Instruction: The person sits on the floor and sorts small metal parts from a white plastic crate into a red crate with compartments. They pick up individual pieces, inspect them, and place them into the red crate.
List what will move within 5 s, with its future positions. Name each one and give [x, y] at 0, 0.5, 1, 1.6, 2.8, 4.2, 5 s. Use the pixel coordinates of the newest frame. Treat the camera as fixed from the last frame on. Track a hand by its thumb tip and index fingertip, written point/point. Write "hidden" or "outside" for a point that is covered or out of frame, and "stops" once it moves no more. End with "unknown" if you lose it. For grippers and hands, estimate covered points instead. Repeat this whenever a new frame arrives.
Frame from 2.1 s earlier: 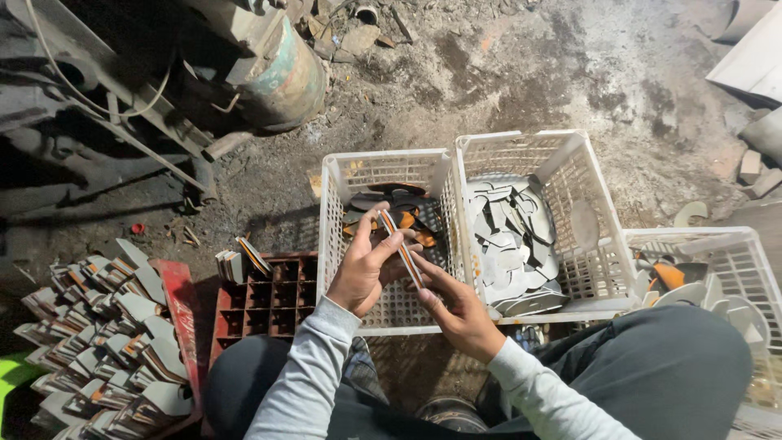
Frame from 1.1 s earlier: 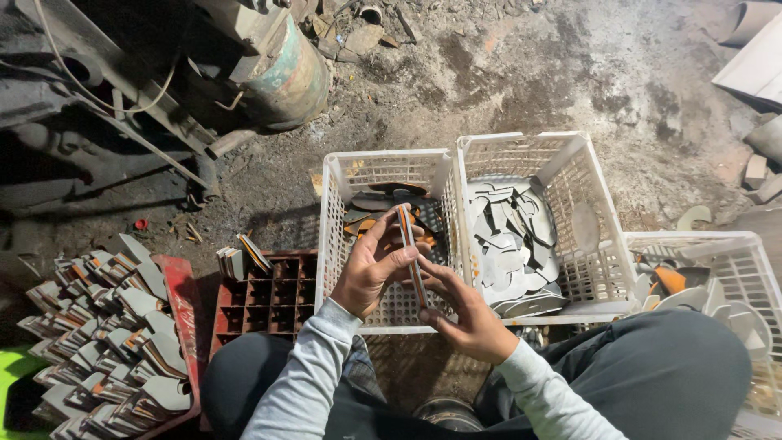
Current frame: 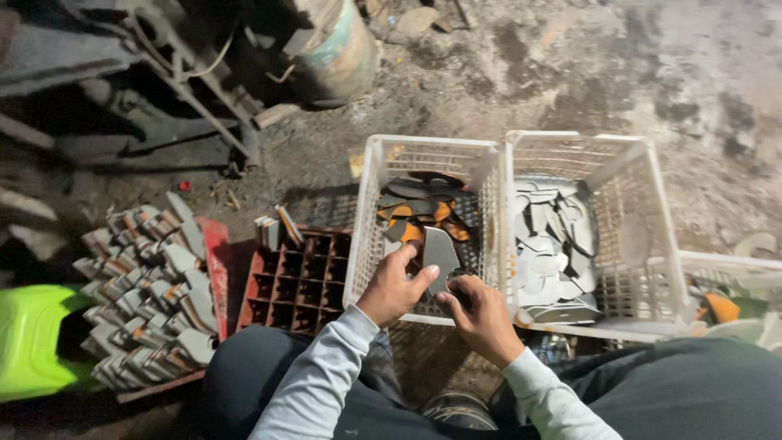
stack of grey and orange curved plates: [440, 259] [255, 219] [255, 221] [264, 229] [246, 230] [240, 228] hidden
bundle of grey and orange curved plates: [290, 225] [290, 225] [290, 225] [290, 225] [263, 219] [255, 224] [265, 238]
left hand: [435, 268]/[433, 251] [264, 226]/[253, 222] [261, 234]/[251, 227] [280, 238]/[235, 213] [283, 226]/[261, 240] [281, 241]/[268, 241] [263, 240]/[257, 221]
right hand: [440, 296]/[449, 289] [399, 309]/[406, 276] [402, 314]/[405, 281] [403, 317]/[403, 282] [403, 316]/[400, 284] [258, 234]/[269, 212] [456, 308]/[445, 290]

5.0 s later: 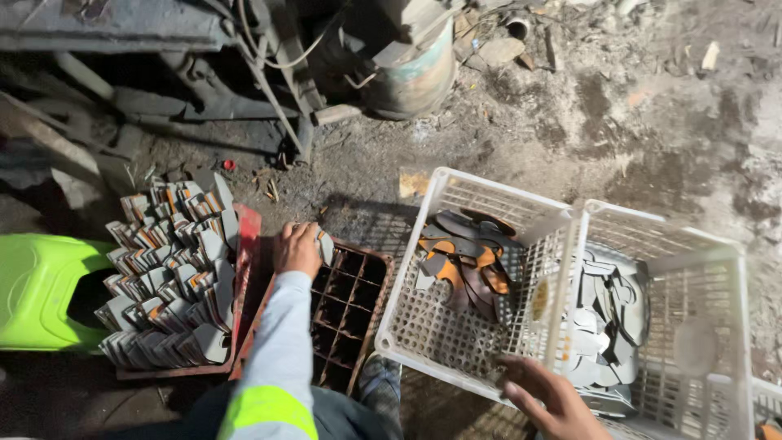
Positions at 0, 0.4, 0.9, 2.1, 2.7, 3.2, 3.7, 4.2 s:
bunch of grey curved plates: hidden hidden hidden hidden hidden hidden [592, 332] [572, 343]
left hand: [317, 243]/[317, 223] [316, 243]/[319, 223] [323, 231]/[323, 230] [330, 254]/[334, 246] [433, 235]/[433, 216] [531, 343]/[529, 322] [539, 347]/[540, 326] [575, 357]/[576, 349]
right hand: [508, 388]/[497, 360] [523, 406]/[513, 378] [519, 398]/[507, 369] [538, 407]/[516, 374] [676, 303]/[668, 296] [538, 324]/[559, 321] [614, 354]/[628, 349] [614, 371]/[605, 362]

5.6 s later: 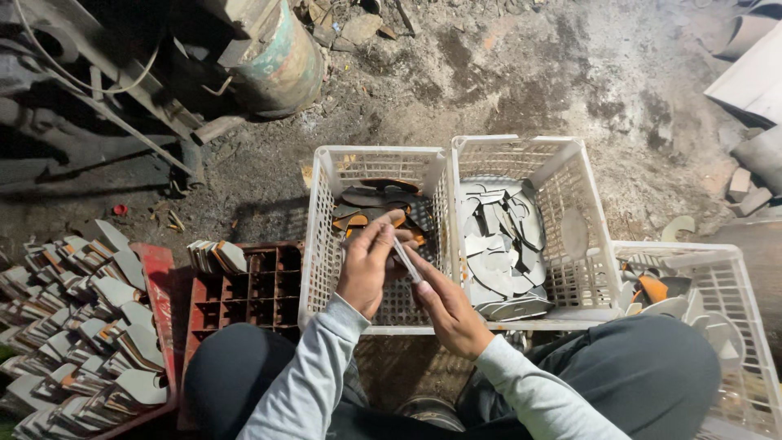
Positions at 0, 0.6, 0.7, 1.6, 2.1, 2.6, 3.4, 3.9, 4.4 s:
bunch of grey curved plates: [404, 258] [303, 218] [302, 219] [351, 241] [411, 288] [413, 305] [382, 266] [375, 281] [357, 276]
black and orange curved plates: hidden hidden [394, 227] [456, 227] [431, 285] [431, 287] [388, 263] [383, 276] [359, 277]
left hand: [392, 227]/[401, 212] [300, 191]/[304, 171] [305, 193]/[309, 174] [336, 200]/[333, 205] [399, 242]/[403, 244] [404, 259]/[413, 252] [366, 238]/[372, 222] [363, 243]/[369, 226] [359, 268]/[344, 239]
right hand: [418, 287]/[410, 254] [399, 195]/[403, 193] [393, 239]/[405, 233] [478, 214]/[475, 207] [442, 280]/[434, 267] [434, 282]/[428, 265] [408, 303]/[397, 263] [394, 337]/[384, 273] [394, 338]/[369, 285]

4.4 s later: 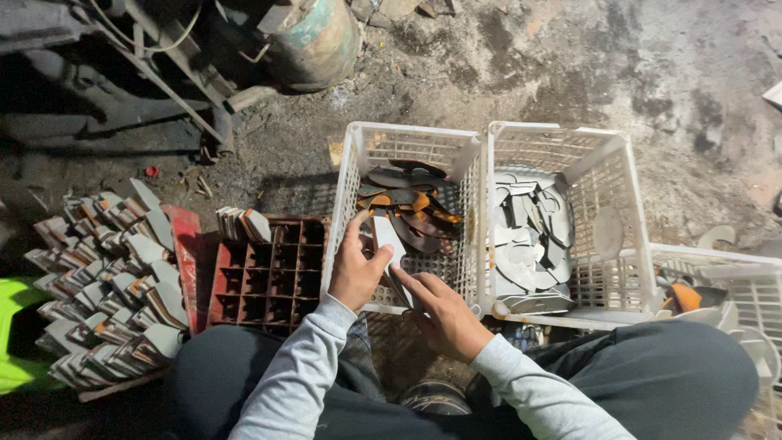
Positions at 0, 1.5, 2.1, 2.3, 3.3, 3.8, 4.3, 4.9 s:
bunch of grey curved plates: [391, 252] [261, 206] [274, 208] [274, 209] stops
bunch of grey curved plates: hidden hidden hidden hidden [521, 250] [647, 221] [499, 255] [413, 217]
left hand: [388, 246]/[375, 217] [275, 224]/[266, 194] [272, 216]/[262, 192] [307, 204]/[284, 169] [484, 266]/[483, 244] [506, 271]/[498, 276] [484, 223]/[513, 233] [399, 201]/[409, 184]
right hand: [417, 319]/[397, 264] [392, 321]/[387, 265] [410, 324]/[398, 270] [516, 225]/[517, 205] [554, 228]/[542, 214] [704, 213]/[701, 206] [520, 227]/[515, 216] [425, 275]/[421, 231]

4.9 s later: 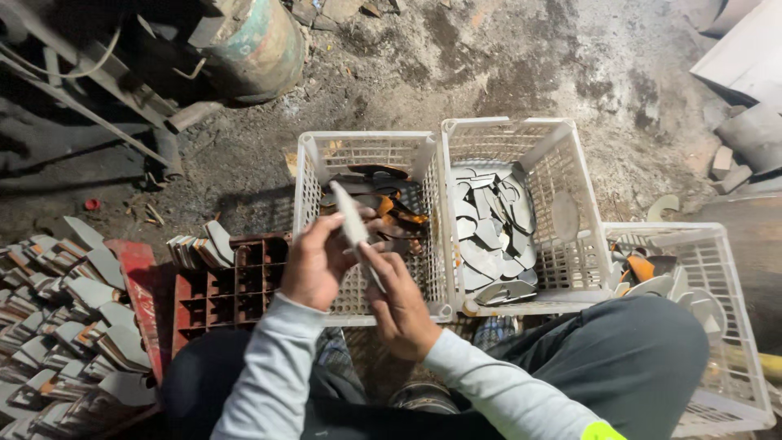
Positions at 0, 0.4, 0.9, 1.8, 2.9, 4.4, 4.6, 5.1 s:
bunch of grey curved plates: [356, 232] [264, 235] [266, 225] [392, 273] [367, 226] [338, 235] [376, 264] [384, 253]
orange and dark curved plates: hidden hidden [377, 232] [414, 252] [403, 245] [371, 227] [405, 244] [388, 251]
left hand: [339, 218]/[349, 198] [247, 215]/[239, 185] [262, 207]/[256, 184] [376, 237]/[378, 226] [368, 234]/[367, 213] [327, 209]/[322, 207] [360, 224]/[359, 217] [377, 237]/[382, 224]
right hand: [376, 290]/[365, 245] [329, 249]/[323, 219] [374, 247]/[374, 239] [428, 270]/[422, 246] [421, 277]/[417, 240] [380, 249]/[373, 229] [414, 268]/[415, 250] [399, 285]/[392, 250]

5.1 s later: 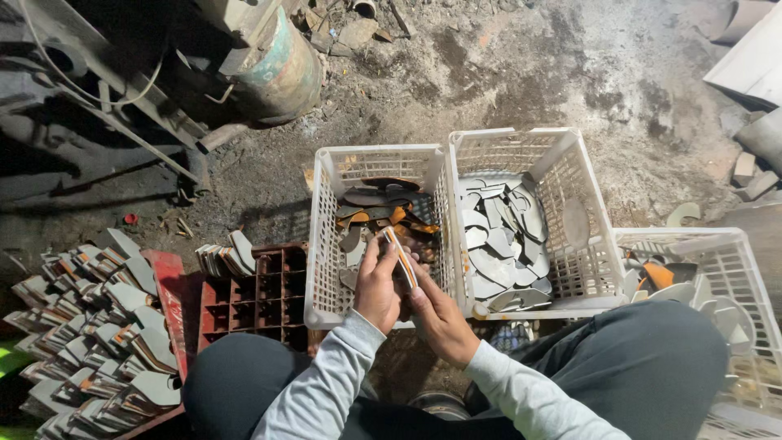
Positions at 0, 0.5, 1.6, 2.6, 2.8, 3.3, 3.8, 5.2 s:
bunch of grey curved plates: [398, 260] [381, 270] [232, 234] [247, 241] [250, 245] stops
orange and dark curved plates: [403, 259] [384, 269] hidden hidden hidden hidden hidden hidden
left hand: [392, 245]/[397, 233] [363, 241]/[374, 228] [234, 236]/[222, 223] [259, 252]/[247, 227] [256, 256]/[246, 228] [270, 223]/[248, 193] [375, 285]/[366, 254] [458, 278]/[441, 227]
right hand: [414, 292]/[407, 258] [394, 317]/[388, 265] [373, 325]/[375, 275] [381, 332]/[373, 288] [380, 331]/[373, 292] [474, 223]/[469, 210] [477, 264]/[481, 257] [523, 268]/[518, 247]

